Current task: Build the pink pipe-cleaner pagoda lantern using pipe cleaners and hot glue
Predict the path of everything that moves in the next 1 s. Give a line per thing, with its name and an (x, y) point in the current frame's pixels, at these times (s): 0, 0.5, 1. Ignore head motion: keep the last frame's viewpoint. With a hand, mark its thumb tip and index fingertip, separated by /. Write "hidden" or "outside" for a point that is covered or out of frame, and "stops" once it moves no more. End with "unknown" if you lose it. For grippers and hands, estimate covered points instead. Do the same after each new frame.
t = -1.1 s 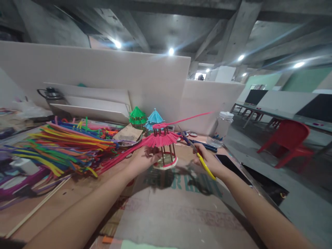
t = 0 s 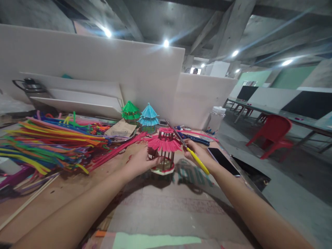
right hand: (180, 153)/(182, 148) (179, 153)/(180, 147) (184, 146)/(184, 141)

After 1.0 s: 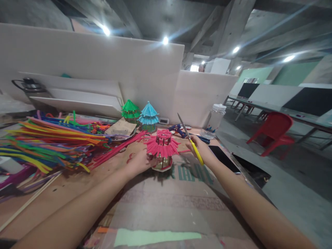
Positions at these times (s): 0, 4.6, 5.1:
pink pipe-cleaner pagoda lantern: (162, 149) hidden (155, 151)
scissors with yellow and orange handles: (192, 142) (188, 157) (195, 140)
right hand: (185, 145)/(185, 139) (184, 168)/(177, 151) (187, 145)/(187, 137)

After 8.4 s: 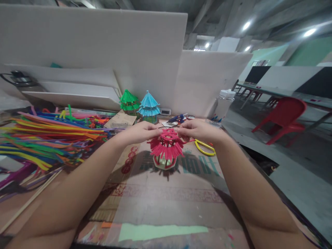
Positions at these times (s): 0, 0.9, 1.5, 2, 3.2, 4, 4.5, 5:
pink pipe-cleaner pagoda lantern: (167, 147) (168, 148) (170, 146) (173, 146) stops
left hand: (165, 132)/(153, 141) (164, 138)/(157, 144) (158, 129)/(162, 131) (166, 136)/(162, 140) (177, 120)/(176, 125) (160, 113)/(156, 116) (171, 123)/(171, 125) (173, 127)/(172, 124)
right hand: (174, 130)/(183, 139) (176, 139)/(173, 141) (176, 135)/(176, 138) (178, 134)/(177, 137) (174, 114)/(175, 127) (198, 110)/(202, 118) (186, 132)/(182, 133) (184, 127)/(180, 128)

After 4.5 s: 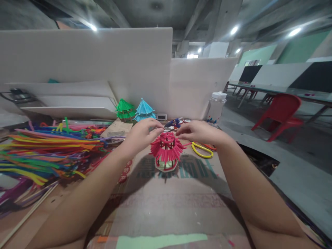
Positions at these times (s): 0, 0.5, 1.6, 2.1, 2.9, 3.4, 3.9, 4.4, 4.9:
pink pipe-cleaner pagoda lantern: (167, 150) (167, 150) (168, 151) (168, 144) (161, 139) (160, 142) (163, 144) stops
left hand: (163, 129)/(164, 130) (166, 133)/(165, 129) (166, 146)/(166, 137) (168, 144)/(167, 136) (160, 136)/(159, 126) (158, 137)/(160, 129) (163, 138)/(163, 130) (172, 134)/(170, 126) (170, 129)/(167, 124)
right hand: (180, 137)/(176, 137) (177, 132)/(174, 133) (176, 121)/(177, 127) (175, 128)/(175, 132) (177, 134)/(173, 137) (181, 122)/(183, 121) (186, 117)/(182, 115) (177, 118)/(175, 117) (169, 118)/(165, 117)

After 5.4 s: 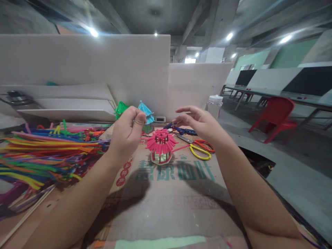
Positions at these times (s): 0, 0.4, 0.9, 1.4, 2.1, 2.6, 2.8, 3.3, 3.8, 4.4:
smartphone: (222, 156) (222, 156) (222, 156) (222, 156) (222, 156) (222, 156) (222, 156) (221, 151) (230, 146) (210, 157)
left hand: (144, 113)/(145, 124) (166, 135)/(159, 137) (168, 135)/(170, 134) (167, 144)/(158, 158) (149, 123)/(153, 123) (146, 118)/(145, 124) (144, 122)/(140, 132) (152, 132)/(152, 128) (153, 133)/(151, 130) (155, 132)/(150, 132)
right hand: (179, 115)/(175, 113) (177, 117)/(174, 115) (177, 118)/(173, 116) (176, 121)/(173, 119) (192, 118)/(188, 118) (219, 147)/(216, 142) (203, 146)/(199, 141) (220, 155)/(221, 141) (225, 153)/(230, 140) (212, 154)/(211, 146)

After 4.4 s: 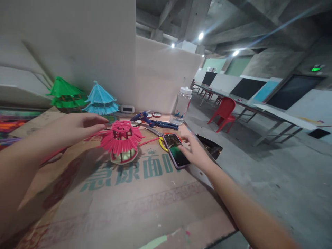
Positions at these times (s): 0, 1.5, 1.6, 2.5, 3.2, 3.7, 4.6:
pink pipe-cleaner pagoda lantern: (122, 142) (122, 142) (122, 142) (122, 142) (127, 143) (132, 145) (132, 147)
smartphone: (176, 150) (179, 143) (184, 142) (196, 146) stops
left hand: (111, 125)/(107, 125) (112, 126)/(109, 126) (112, 127)/(109, 126) (110, 127)/(110, 126) (114, 132)/(119, 132) (123, 125)/(121, 134) (127, 129)/(123, 136)
right hand: (179, 146)/(179, 138) (182, 154)/(185, 133) (185, 151)/(190, 133) (161, 157)/(161, 142) (138, 154)/(138, 155) (145, 151)/(143, 156) (147, 152)/(144, 157)

